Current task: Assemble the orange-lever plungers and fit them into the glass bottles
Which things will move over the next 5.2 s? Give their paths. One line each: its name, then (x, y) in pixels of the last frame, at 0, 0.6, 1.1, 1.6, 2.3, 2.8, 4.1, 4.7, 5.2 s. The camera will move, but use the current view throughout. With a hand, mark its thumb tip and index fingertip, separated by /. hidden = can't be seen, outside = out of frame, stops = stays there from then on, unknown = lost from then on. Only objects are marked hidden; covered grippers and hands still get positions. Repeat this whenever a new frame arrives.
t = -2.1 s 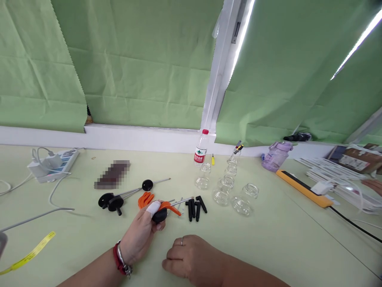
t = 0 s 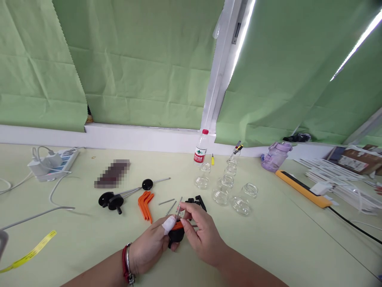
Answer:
black plunger with orange lever: (177, 232) (176, 225) (175, 223) (175, 225) (172, 230) (164, 205) stops
black L-shaped spout: (197, 206) (197, 206) (197, 206) (197, 206) (197, 206) (197, 206) (199, 205) (184, 218) (182, 218)
left hand: (177, 213)/(189, 224) (172, 209)/(183, 208) (172, 209)/(183, 209) (171, 209)/(183, 210) (185, 245)/(190, 227) (169, 206)/(172, 206) (164, 201)/(168, 203) (164, 200)/(170, 202) (170, 209)/(171, 202)
right hand: (186, 222)/(179, 205) (174, 242)/(177, 200) (176, 237)/(172, 207) (176, 235)/(168, 216) (178, 239)/(166, 232) (199, 203)/(197, 206) (201, 210)/(201, 212) (190, 223)/(185, 221) (188, 222)/(183, 220)

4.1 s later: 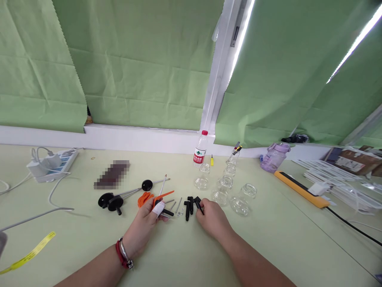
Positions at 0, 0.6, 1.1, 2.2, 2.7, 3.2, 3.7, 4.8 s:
black plunger with orange lever: (159, 203) (160, 204) (161, 205) (162, 207) (165, 205) (166, 206) (169, 213) (167, 219)
black L-shaped spout: (199, 206) (184, 219) (182, 218) (182, 221) (177, 222) (183, 232) (180, 236) (175, 238)
left hand: (164, 201)/(167, 204) (164, 201)/(170, 203) (170, 210)/(171, 203) (169, 212)/(161, 191) (175, 226)/(168, 194) (183, 241)/(170, 198) (183, 244)/(176, 199) (178, 252)/(172, 200)
right hand: (201, 211)/(201, 212) (189, 224)/(185, 222) (188, 223)/(182, 220) (182, 225)/(181, 228) (178, 227)/(179, 229) (180, 227)/(181, 236) (176, 229)/(178, 239) (185, 214)/(185, 217)

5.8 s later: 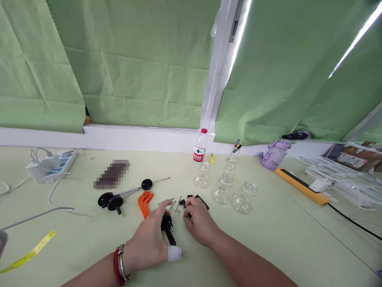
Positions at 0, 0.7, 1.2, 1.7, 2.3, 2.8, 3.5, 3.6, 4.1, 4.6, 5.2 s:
left hand: (177, 251)/(172, 202) (179, 259)/(174, 205) (180, 265)/(178, 208) (177, 263)/(179, 209) (178, 259)/(178, 209) stops
right hand: (188, 217)/(186, 222) (178, 233)/(175, 232) (176, 236)/(172, 243) (173, 237)/(171, 242) (172, 234)/(173, 243) (172, 235)/(174, 241) (174, 235)/(170, 239) (174, 236)/(170, 239) (175, 236)/(168, 234) stops

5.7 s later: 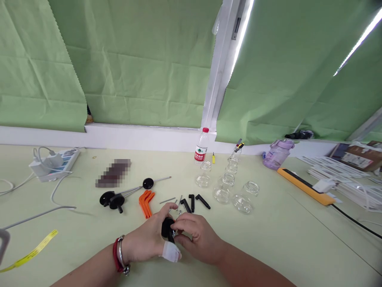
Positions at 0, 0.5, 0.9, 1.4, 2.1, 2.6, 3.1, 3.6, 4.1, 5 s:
right hand: (178, 236)/(170, 233) (177, 236)/(173, 237) stops

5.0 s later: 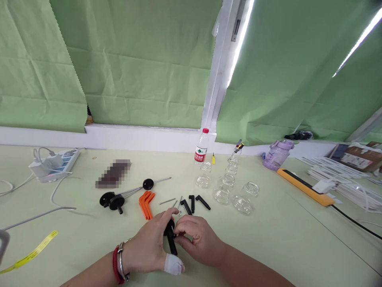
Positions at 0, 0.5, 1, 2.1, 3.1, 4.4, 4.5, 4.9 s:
black plunger with orange lever: (169, 227) (169, 220) (170, 211) hidden (178, 175) stops
black L-shaped spout: (173, 245) (175, 241) (178, 237) hidden (190, 184) stops
black plunger with metal rod: (148, 184) (148, 184) (148, 184) (148, 184) (146, 184) (139, 191) (141, 191) (153, 199)
orange lever: (149, 203) (149, 203) (149, 203) (149, 203) (145, 201) (160, 209) (169, 204) (196, 192)
left hand: (181, 272)/(180, 213) (184, 264)/(178, 204) (183, 254)/(172, 198) (160, 209)/(161, 212) (142, 188)/(139, 186) (145, 189)/(144, 185) (148, 190)/(146, 186) (163, 201)/(160, 194)
right hand: (176, 238)/(174, 239) (176, 231)/(180, 253) (176, 240)/(179, 245) unknown

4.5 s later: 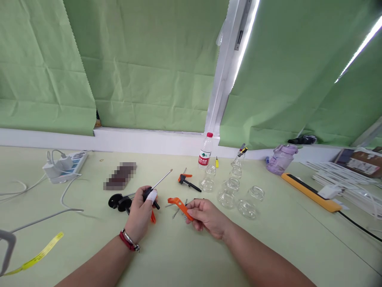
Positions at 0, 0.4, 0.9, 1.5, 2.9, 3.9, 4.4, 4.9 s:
black plunger with metal rod: (149, 193) (161, 201) (165, 205) (170, 211) (178, 220) (164, 209) (160, 206) (168, 211)
orange lever: (181, 206) (205, 195) (204, 198) (197, 209) (191, 221) (176, 200) (170, 198) (179, 205)
metal pin: (176, 213) (176, 213) (176, 213) (176, 213) (176, 213) (176, 213) (171, 227) (166, 246)
left hand: (156, 192)/(153, 188) (171, 203)/(167, 196) (176, 207)/(172, 199) (181, 218)/(177, 204) (181, 222)/(185, 214) (160, 198)/(164, 195) (156, 196)/(160, 192) (164, 199)/(173, 200)
right hand: (187, 211)/(187, 212) (209, 205)/(206, 204) (208, 208)/(205, 207) (202, 217)/(200, 219) (198, 229)/(196, 228) (194, 231)/(185, 228) (171, 223)/(168, 221) (157, 279)/(160, 286)

